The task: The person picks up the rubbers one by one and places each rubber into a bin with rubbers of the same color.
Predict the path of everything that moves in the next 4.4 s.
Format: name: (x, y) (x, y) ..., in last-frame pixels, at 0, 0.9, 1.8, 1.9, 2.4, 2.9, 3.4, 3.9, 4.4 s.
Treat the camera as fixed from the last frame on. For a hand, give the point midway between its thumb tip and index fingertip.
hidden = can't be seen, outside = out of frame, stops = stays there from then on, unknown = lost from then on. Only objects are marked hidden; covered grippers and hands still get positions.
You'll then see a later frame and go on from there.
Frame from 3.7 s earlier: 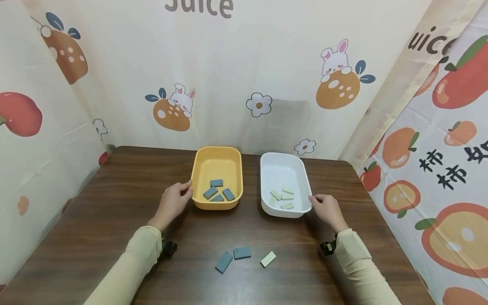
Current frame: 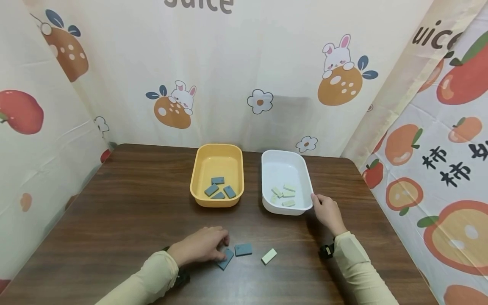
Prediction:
blue-gray rubber: (226, 258) (227, 257) (225, 243) (225, 242) (222, 231) (219, 218) (215, 199) (215, 187) (218, 184)
left hand: (226, 255) (230, 263) (227, 250) (227, 247) (226, 234) (223, 219) (219, 201) (217, 189) (220, 186)

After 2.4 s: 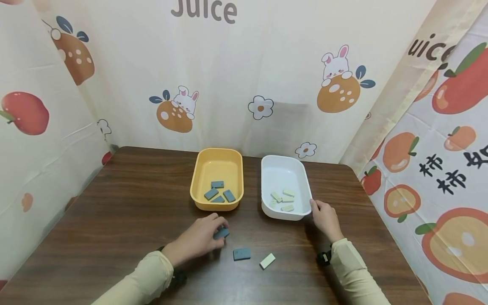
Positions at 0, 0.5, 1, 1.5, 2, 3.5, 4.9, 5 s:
blue-gray rubber: (221, 234) (218, 220) (215, 201) (215, 190) (218, 188) (231, 178) hidden hidden
left hand: (225, 237) (223, 222) (219, 203) (217, 192) (221, 189) (232, 179) (233, 183) (233, 184)

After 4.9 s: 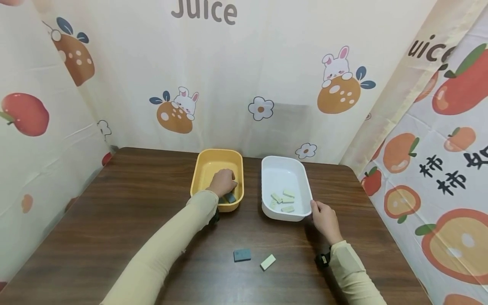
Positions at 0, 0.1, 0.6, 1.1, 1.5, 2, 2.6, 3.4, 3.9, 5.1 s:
left hand: (234, 184) (233, 185) (231, 182) (229, 183) (226, 184) (218, 186) (204, 187) (192, 190) stops
right hand: (313, 208) (313, 208) (313, 207) (313, 207) (313, 207) (313, 207) (313, 203) (315, 203) (317, 203) (270, 239)

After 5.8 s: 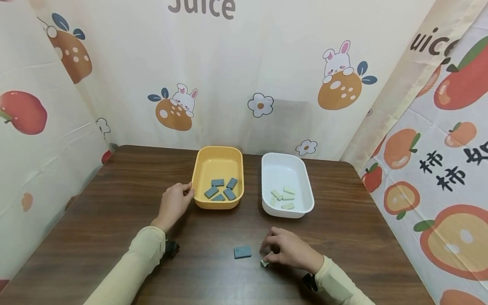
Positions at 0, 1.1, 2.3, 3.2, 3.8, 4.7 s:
pale green rubber: (267, 260) (267, 259) (272, 242) (278, 209) (281, 194) (277, 186)
right hand: (263, 259) (261, 268) (266, 248) (272, 214) (275, 198) (272, 188)

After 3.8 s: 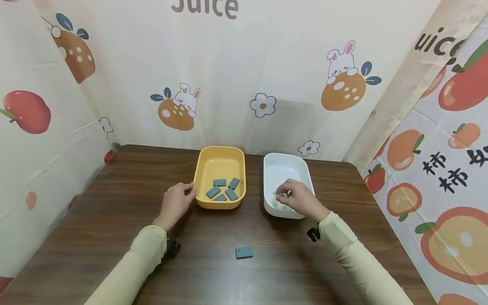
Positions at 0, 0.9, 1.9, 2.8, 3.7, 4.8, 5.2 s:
pale green rubber: (283, 195) (279, 186) (267, 188) (269, 193) stops
right hand: (277, 199) (274, 189) (267, 190) (278, 186) (299, 187) (316, 194) (316, 199)

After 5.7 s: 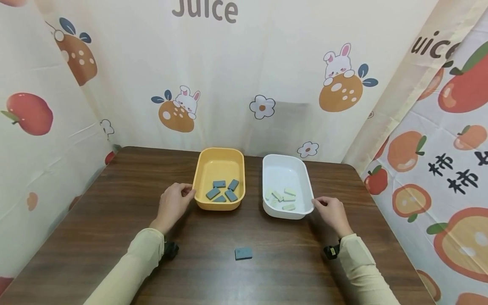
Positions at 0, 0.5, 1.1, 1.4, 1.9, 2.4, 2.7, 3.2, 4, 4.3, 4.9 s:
blue-gray rubber: (243, 253) (243, 253) (243, 253) (243, 253) (243, 253) (245, 252) (245, 252) (243, 245) (237, 221) (234, 211) (221, 188)
left hand: (193, 190) (209, 198) (233, 219) (240, 231) (248, 249) (247, 256) (247, 256) (245, 248) (241, 224) (238, 213) (222, 190)

